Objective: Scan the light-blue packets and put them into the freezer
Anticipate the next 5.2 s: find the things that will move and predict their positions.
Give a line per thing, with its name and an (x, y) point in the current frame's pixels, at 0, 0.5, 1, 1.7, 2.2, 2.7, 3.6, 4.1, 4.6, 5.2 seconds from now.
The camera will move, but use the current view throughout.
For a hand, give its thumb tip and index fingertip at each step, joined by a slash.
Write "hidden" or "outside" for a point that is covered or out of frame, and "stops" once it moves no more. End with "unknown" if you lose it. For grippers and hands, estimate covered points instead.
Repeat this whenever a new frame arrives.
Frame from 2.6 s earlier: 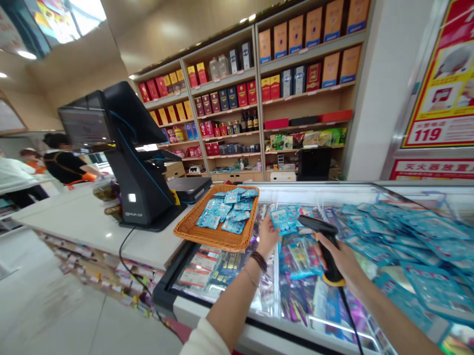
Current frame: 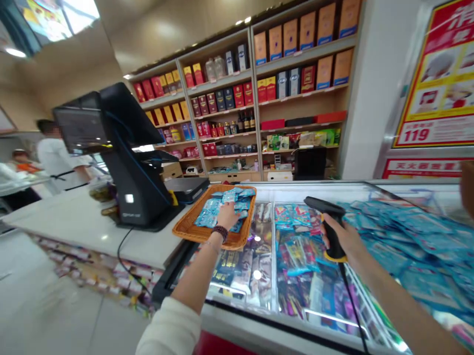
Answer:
black and yellow barcode scanner: (330, 225) (308, 241) (309, 241) (310, 241) (309, 242) (364, 240) (411, 238) (309, 234) (312, 240) (312, 242)
light-blue packet: hidden (237, 221) (231, 208) (274, 219) (273, 220) hidden hidden hidden hidden hidden
light-blue packet: hidden hidden (225, 231) (225, 231) (225, 231) (225, 231) (225, 231) (226, 232) (239, 209) (267, 219)
left hand: (239, 213)/(236, 205) (239, 222)/(240, 223) (229, 213)/(225, 208) (277, 226)/(272, 219) (276, 227)/(273, 220) unknown
right hand: (319, 213)/(322, 222) (296, 231)/(300, 238) (297, 232)/(304, 245) (298, 234)/(304, 247) (296, 235)/(305, 250) (348, 227)/(354, 240) (391, 223)/(396, 237) (297, 225)/(300, 231) (301, 229)/(303, 235) (299, 233)/(305, 244)

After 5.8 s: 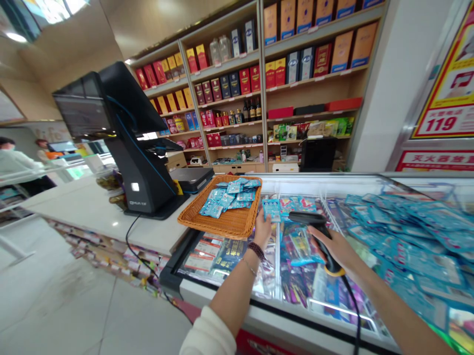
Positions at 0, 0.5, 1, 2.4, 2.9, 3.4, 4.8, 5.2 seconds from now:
black and yellow barcode scanner: (318, 238) (323, 237) outside (314, 227) (317, 230) (325, 228) (345, 229) outside
light-blue packet: (211, 210) (211, 210) (211, 210) (215, 208) (235, 206) (287, 209) hidden (376, 212)
right hand: (306, 226)/(312, 241) (309, 227)/(317, 239) (455, 231)/(461, 249) (302, 218)/(306, 225) (304, 221)/(311, 230) (312, 219)/(317, 231) (332, 217)/(336, 233) outside

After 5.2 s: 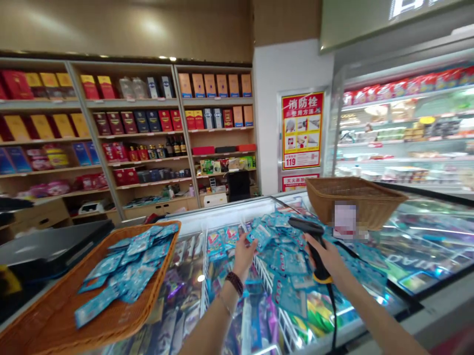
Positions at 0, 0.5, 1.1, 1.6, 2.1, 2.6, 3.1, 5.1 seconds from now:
black and yellow barcode scanner: (314, 246) (326, 250) (233, 258) (230, 269) (232, 269) (230, 272) (229, 275) (241, 252)
light-blue packet: (96, 307) (96, 307) (96, 307) (97, 304) (188, 251) (192, 255) (190, 257) hidden
left hand: (260, 237)/(253, 234) (276, 222)/(266, 208) (148, 267)/(144, 256) (117, 297)/(101, 292) (193, 254)/(189, 244) (197, 256)/(197, 256) (195, 256)/(195, 256) (153, 271)/(146, 259)
right hand: (301, 234)/(307, 244) (312, 239)/(320, 250) (222, 252)/(229, 258) (218, 263)/(223, 267) (220, 263)/(226, 267) (219, 267)/(230, 280) (218, 269)/(230, 283) (229, 245)/(237, 253)

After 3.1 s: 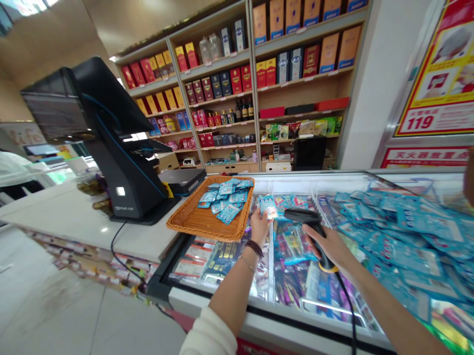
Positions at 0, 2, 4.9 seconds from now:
black and yellow barcode scanner: (312, 234) (331, 217) outside
light-blue packet: (228, 213) (229, 213) (378, 223)
left hand: (270, 208)/(269, 208) (238, 209)/(232, 199) (367, 232)/(371, 218)
right hand: (301, 225)/(310, 241) (318, 207)/(324, 217) outside

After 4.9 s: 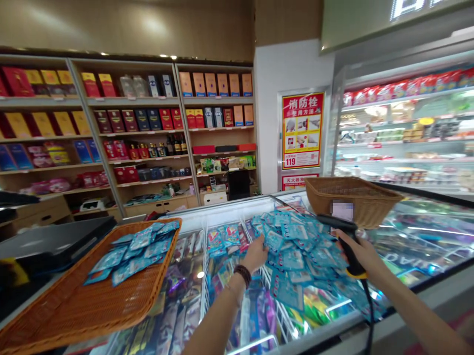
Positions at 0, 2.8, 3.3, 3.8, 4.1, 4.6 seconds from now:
black and yellow barcode scanner: (347, 243) (229, 270) (230, 271) (273, 250) (318, 242) (334, 238)
light-blue packet: (128, 270) (188, 254) (187, 253) (215, 247) (245, 239) hidden
left hand: (270, 249)/(271, 236) (191, 260)/(191, 254) (191, 262)/(190, 253) (216, 250)/(214, 248) (245, 241)/(244, 241) (241, 238)/(243, 231)
right hand: (330, 231)/(338, 237) (218, 265)/(230, 278) (219, 267)/(232, 280) (262, 242)/(269, 249) (304, 231)/(312, 239) (320, 228)/(324, 234)

